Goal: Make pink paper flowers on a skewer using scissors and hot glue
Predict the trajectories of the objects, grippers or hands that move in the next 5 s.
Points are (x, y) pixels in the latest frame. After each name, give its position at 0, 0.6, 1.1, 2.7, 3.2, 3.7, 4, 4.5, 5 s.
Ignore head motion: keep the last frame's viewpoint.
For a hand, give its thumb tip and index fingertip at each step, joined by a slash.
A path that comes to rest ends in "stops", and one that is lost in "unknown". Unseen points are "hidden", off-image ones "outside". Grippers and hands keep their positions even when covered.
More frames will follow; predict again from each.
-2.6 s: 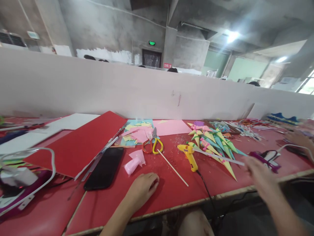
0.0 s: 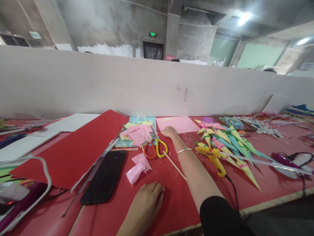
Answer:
pink paper sheet: (178, 125) (178, 125) (178, 125) (170, 217) (156, 201) (163, 213) (164, 169) (154, 164) (154, 171)
left hand: (160, 193)/(162, 197) (160, 193)/(162, 198) (158, 193)/(161, 197) outside/(146, 232) unknown
right hand: (163, 133)/(164, 131) (162, 132)/(164, 130) (164, 129)/(166, 127) (225, 205)/(219, 203) outside/(174, 206) (173, 211)/(167, 185) (186, 170)/(181, 161) (169, 154)/(166, 143) (169, 154)/(164, 146)

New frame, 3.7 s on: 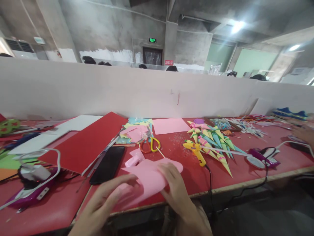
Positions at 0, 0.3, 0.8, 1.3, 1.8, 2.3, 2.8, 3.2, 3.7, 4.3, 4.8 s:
pink paper sheet: (148, 180) (151, 155) (145, 152) (146, 158) (148, 175) (146, 186) (151, 192) (152, 192) (153, 195) (154, 198) (156, 194)
left hand: (124, 188)/(131, 181) (126, 163)/(111, 140) (138, 145)/(138, 149) (129, 141)/(133, 148) (135, 155)/(131, 166) (143, 161)/(139, 171) (145, 164)/(143, 173) (146, 165)/(143, 174) (147, 166)/(144, 175) (152, 166)/(143, 172) (149, 159)/(141, 167)
right hand: (157, 185)/(154, 167) (167, 156)/(165, 150) (157, 146)/(156, 139) (158, 147)/(155, 142) (162, 150)/(161, 138) (161, 160)/(166, 166) (163, 167)/(168, 172) (164, 164)/(166, 167) (165, 166)/(167, 167) (164, 161)/(167, 167) (169, 153)/(170, 148)

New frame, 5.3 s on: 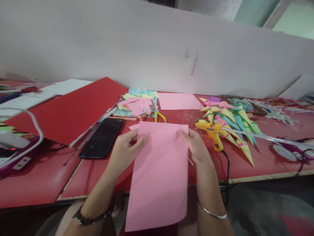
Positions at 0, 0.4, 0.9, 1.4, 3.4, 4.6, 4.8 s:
pink paper sheet: (160, 174) (161, 171) (162, 175) (162, 177) (153, 198) (143, 173) (148, 166)
left hand: (148, 136)/(145, 144) (151, 138)/(151, 137) (152, 141)/(152, 140) (153, 146)/(155, 145) (156, 163)/(148, 175) (149, 143)/(148, 146) (149, 144)/(151, 140)
right hand: (178, 131)/(173, 131) (180, 131)/(175, 130) (179, 133)/(175, 134) (178, 135)/(174, 136) (171, 153)/(168, 155) (172, 153)/(173, 155) (176, 149)/(176, 151)

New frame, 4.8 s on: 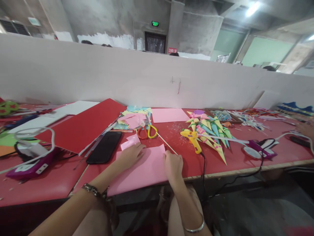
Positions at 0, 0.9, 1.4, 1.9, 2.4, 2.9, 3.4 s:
pink paper sheet: (142, 170) (146, 159) stops
left hand: (143, 151)/(145, 149) (156, 168)/(161, 158) (140, 173)/(146, 158) (124, 181)/(134, 162) (125, 181)/(135, 160) (123, 182)/(134, 160) (121, 184)/(133, 161)
right hand: (166, 154)/(166, 156) (170, 150)/(170, 151) (171, 150)/(171, 151) (171, 150)/(172, 147) (127, 197)/(126, 180) (163, 184)/(156, 176) (177, 185)/(172, 173)

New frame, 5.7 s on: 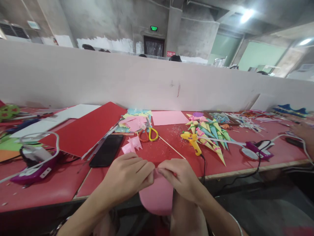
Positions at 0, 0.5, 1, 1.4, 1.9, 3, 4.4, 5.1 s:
pink paper sheet: (157, 191) (154, 191) (151, 192) (153, 181) (159, 166) (156, 189) (145, 179) (135, 187)
left hand: (149, 164)/(146, 175) (110, 160)/(110, 166) (147, 179)/(149, 179) (115, 166)/(117, 171) (138, 167)/(128, 153) (151, 172)/(152, 153) (106, 156)/(108, 161) unknown
right hand: (159, 169)/(158, 178) (180, 167)/(178, 174) (162, 177)/(159, 182) (180, 163)/(177, 168) (180, 152)/(175, 154) (146, 180)/(150, 170) (181, 157)/(176, 161) (166, 154)/(163, 161)

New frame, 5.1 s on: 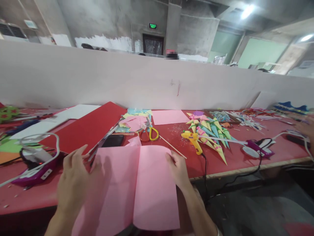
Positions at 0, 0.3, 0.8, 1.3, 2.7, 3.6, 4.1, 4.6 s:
pink paper sheet: (136, 188) (139, 187) (141, 190) (143, 192) (144, 187) (166, 177) (167, 176) (168, 176)
pink paper half sheet: hidden hidden hidden hidden hidden (122, 191) (126, 185) hidden
right hand: (166, 154)/(163, 161) (167, 156)/(163, 162) (169, 157)/(167, 165) (176, 155)/(178, 165) (179, 154)/(180, 164) (176, 154)/(172, 155) (179, 153)/(175, 156) (182, 153)/(183, 163)

